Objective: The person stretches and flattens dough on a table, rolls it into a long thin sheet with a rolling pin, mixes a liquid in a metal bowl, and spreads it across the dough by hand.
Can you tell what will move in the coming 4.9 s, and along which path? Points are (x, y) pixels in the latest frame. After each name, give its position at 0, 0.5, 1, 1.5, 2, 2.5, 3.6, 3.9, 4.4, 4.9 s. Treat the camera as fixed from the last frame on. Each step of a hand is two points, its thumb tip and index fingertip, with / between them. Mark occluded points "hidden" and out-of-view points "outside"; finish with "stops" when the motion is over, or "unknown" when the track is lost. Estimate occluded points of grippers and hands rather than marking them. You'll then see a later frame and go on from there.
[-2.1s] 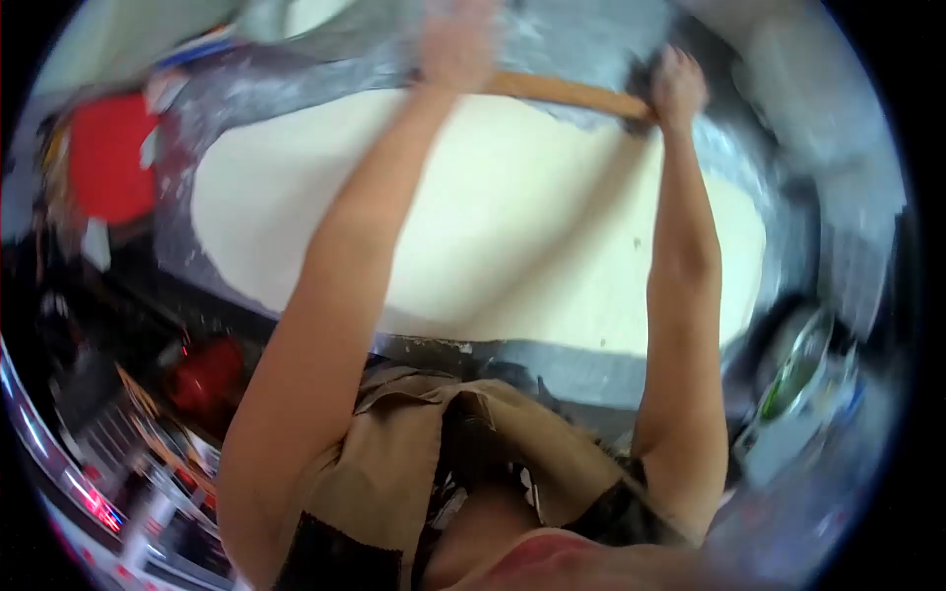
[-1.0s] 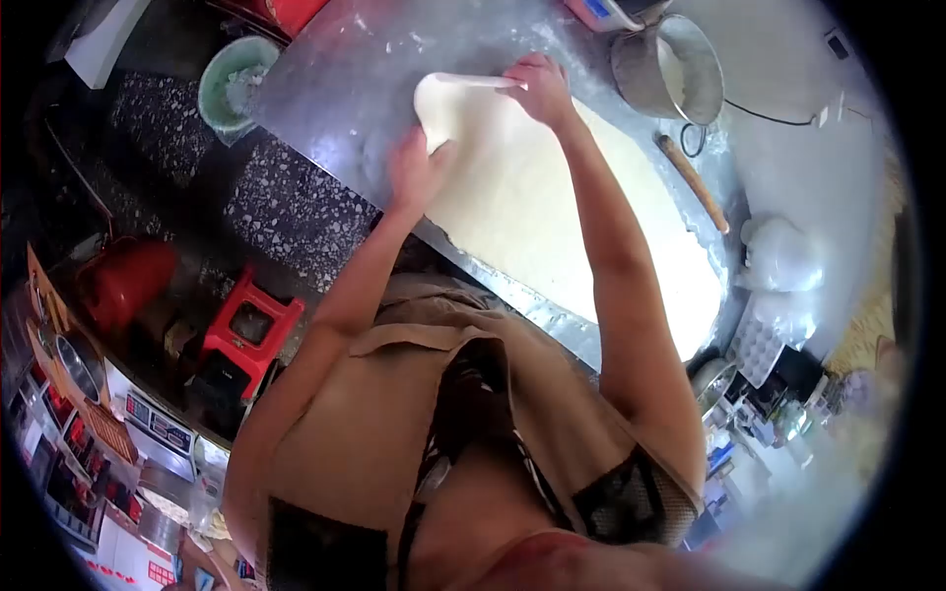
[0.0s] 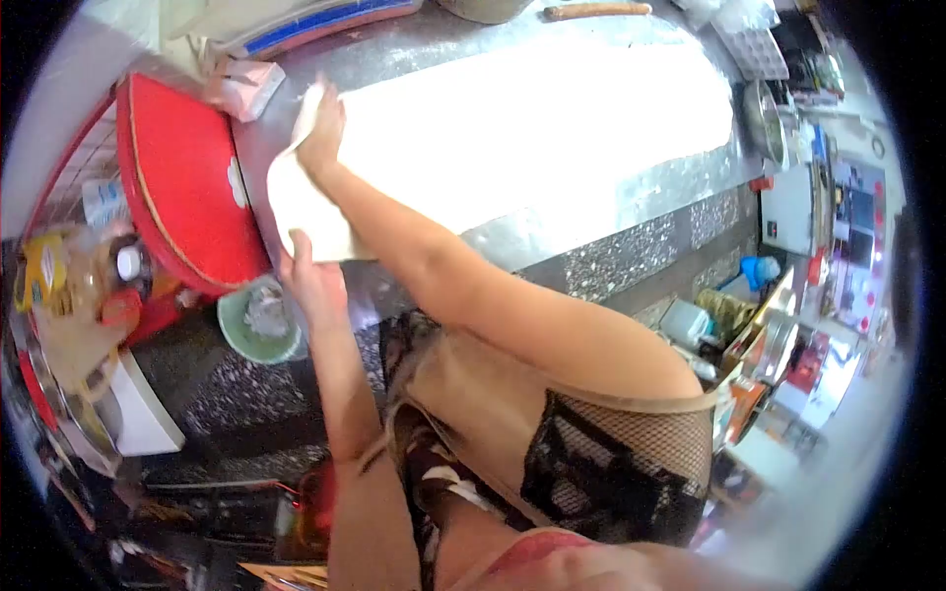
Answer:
long sheet of dough: (503, 140) (535, 124) (644, 110) (635, 107) (708, 101) (734, 121) (662, 104) (627, 115) (665, 110) (636, 114)
left hand: (296, 230)/(294, 213) (312, 243)/(307, 233) (525, 147)/(503, 123) unknown
right hand: (310, 113)/(324, 82) (366, 129)/(381, 88) (649, 116)/(653, 98) (717, 111)/(723, 110) (700, 84)/(696, 85) (715, 127)/(710, 122) (734, 113)/(731, 114) (724, 90)/(717, 96) (728, 96)/(730, 101) (649, 98)/(645, 70)

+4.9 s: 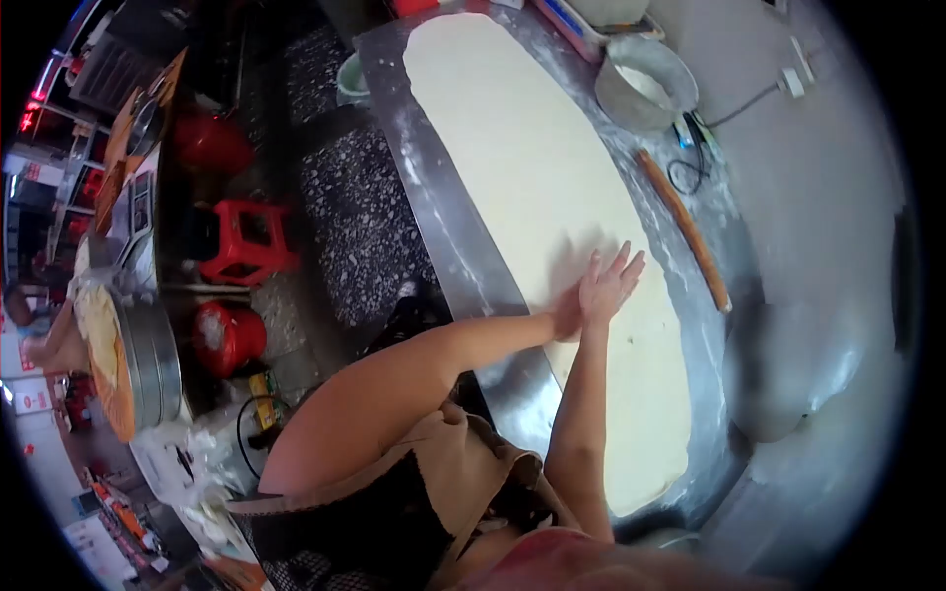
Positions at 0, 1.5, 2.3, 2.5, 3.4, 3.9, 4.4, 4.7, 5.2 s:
long sheet of dough: (569, 229) (492, 84) (481, 96) stops
left hand: (601, 309)/(609, 276) (438, 12)/(435, 9) outside outside outside outside outside outside (360, 8)/(358, 9)
right hand: (602, 262)/(634, 251) (439, 20)/(469, 17) (409, 21)/(427, 20) (412, 23)/(425, 24) outside outside outside (341, 27)/(355, 34) (356, 4)/outside

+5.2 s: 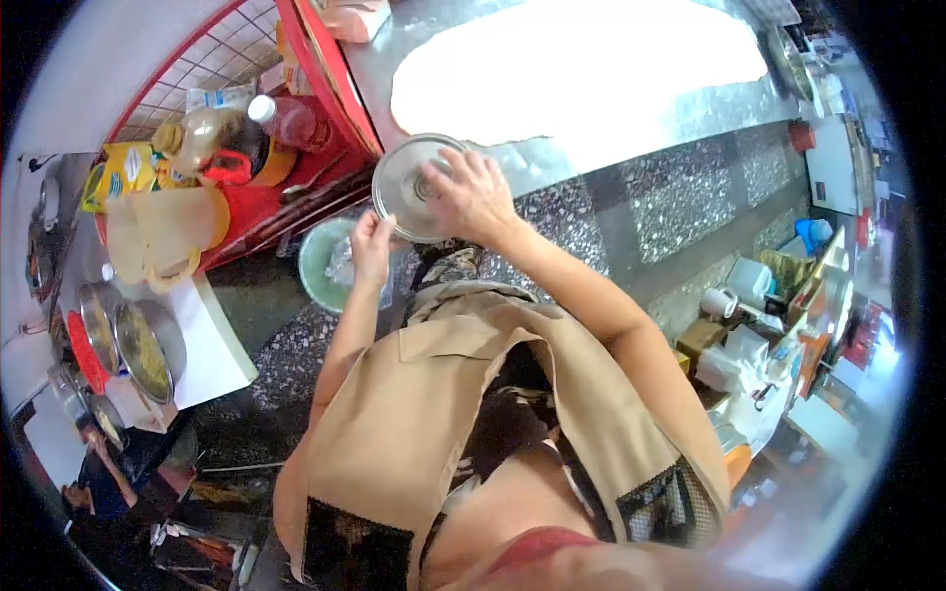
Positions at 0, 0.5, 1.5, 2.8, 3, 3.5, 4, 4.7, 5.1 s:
small metal oil pot: (424, 195) (431, 165) (428, 186) (451, 161) (464, 168) (456, 172) stops
round metal pot lid: (424, 188) (447, 28) (455, 31) stops
metal spoon: hidden (457, 172) (406, 151) (446, 169) (480, 173) (461, 194) (441, 183) (455, 169) (450, 179)
left hand: (387, 216)/(389, 218) (369, 206)/(381, 203) (387, 204)/(378, 194) (458, 203)/(432, 194) (433, 209)/(416, 202) (450, 216)/(425, 200) (438, 224)/(419, 208) stops
right hand: (439, 194)/(428, 165) (452, 39)/(450, 23) (393, 158)/(403, 157) (457, 176)/(446, 176) (491, 179)/(486, 177) (476, 194)/(462, 195) (464, 197)/(444, 194) (475, 168)/(463, 168) (468, 171)/(460, 173)

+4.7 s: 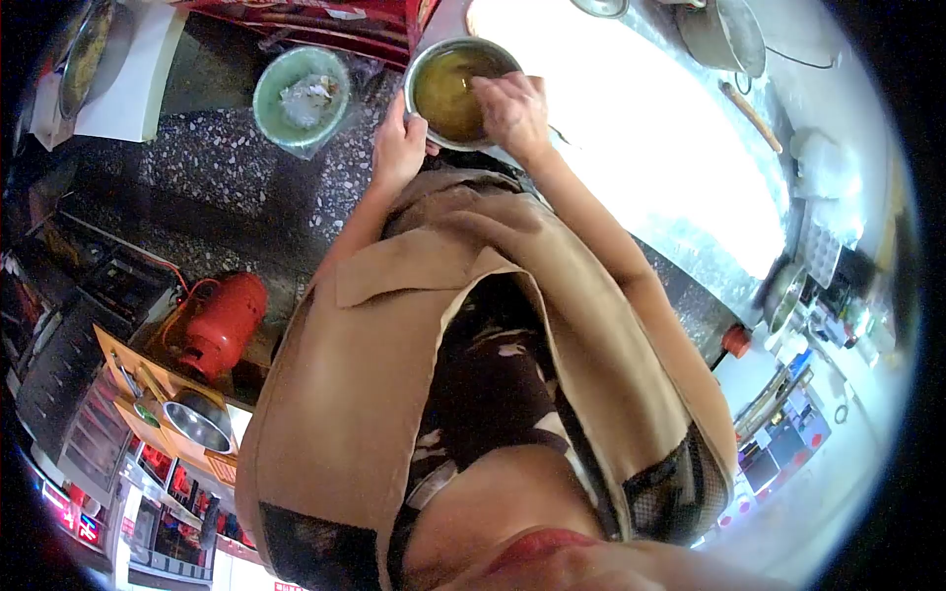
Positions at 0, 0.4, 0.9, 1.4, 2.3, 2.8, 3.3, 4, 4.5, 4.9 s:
metal spoon: (471, 86) (460, 89) (487, 104) (467, 74) (460, 84) (479, 82) (480, 95) (453, 81) (473, 93) (450, 79)

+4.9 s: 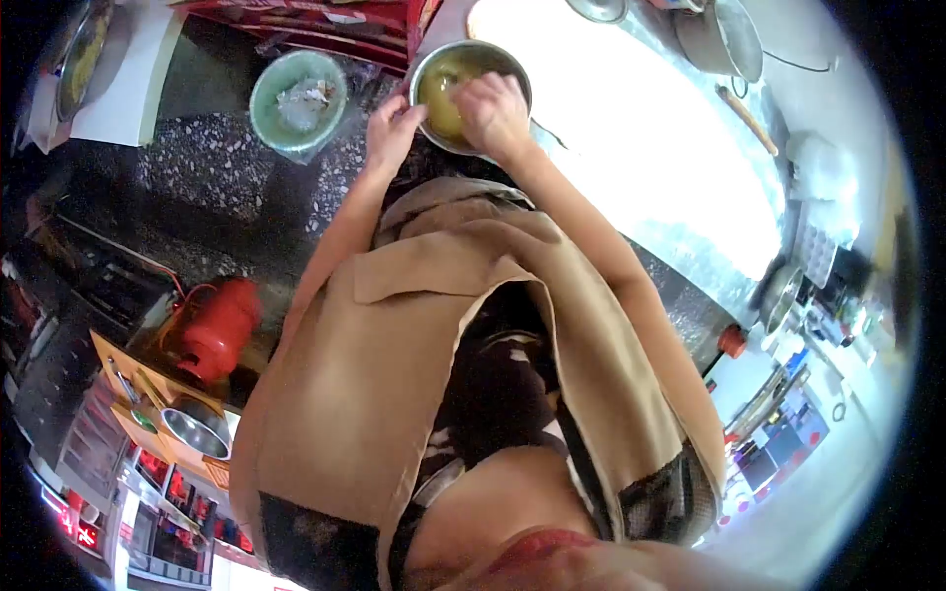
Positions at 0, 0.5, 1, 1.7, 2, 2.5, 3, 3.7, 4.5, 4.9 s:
small metal oil pot: (470, 96) (484, 105) (549, 79) (545, 63) (552, 64) (544, 63) (547, 64) (466, 85) (451, 95) (456, 94)
round metal pot lid: (596, 7) (596, 7) (596, 7) (596, 7) (596, 7) hidden hidden hidden outside outside
metal spoon: (451, 86) (518, 84) (558, 86) (635, 68) (577, 77) (636, 76) (575, 77) (630, 85) (462, 65) (463, 67)
left hand: (421, 105)/(419, 111) (437, 94)/(428, 116) (509, 60)/(491, 78) (506, 39)/(489, 62) (516, 43)/(497, 64) (509, 38)/(490, 62) (512, 42)/(493, 62) (413, 86)/(417, 93) (382, 99)/(396, 103) (393, 103)/(398, 109)
right hand: (473, 111)/(465, 106) (539, 99)/(532, 89) (573, 83)/(561, 83) (638, 89)/(641, 81) (591, 77)/(584, 71) (637, 90)/(637, 83) (607, 88)/(594, 83) (644, 102)/(641, 96) outside outside

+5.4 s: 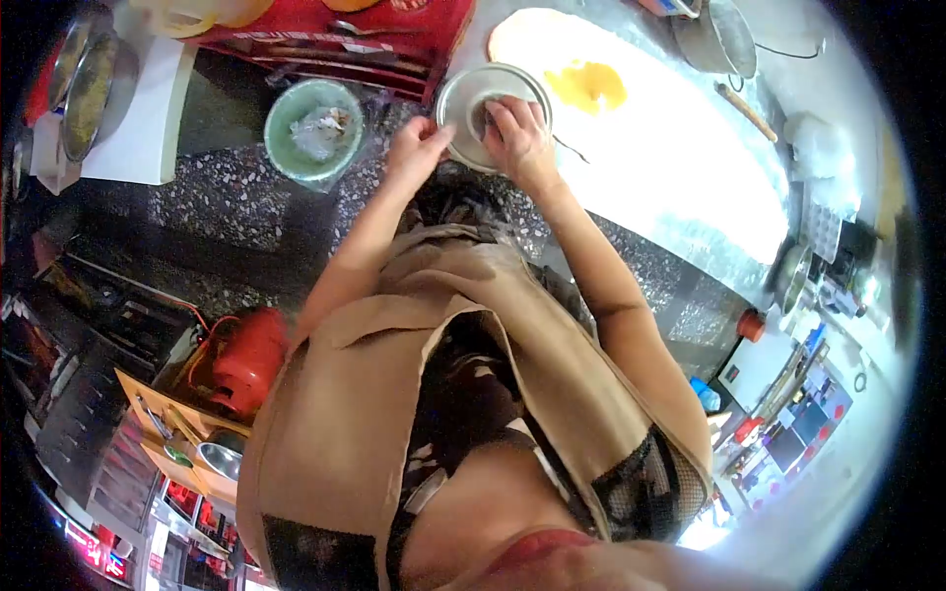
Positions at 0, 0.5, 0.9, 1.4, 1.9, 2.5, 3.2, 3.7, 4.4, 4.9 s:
small metal oil pot: (491, 124) (367, 150) (66, 84) hidden hidden hidden hidden hidden hidden hidden
round metal pot lid: (492, 115) (357, 140) hidden hidden hidden hidden hidden hidden hidden hidden
left hand: (450, 124)/(446, 127) (308, 172)/(313, 167) unknown
right hand: (493, 131)/(493, 105) (534, 1)/outside outside outside outside (477, 78)/(490, 64) (582, 172)/(578, 168) (624, 134)/(617, 131) outside outside

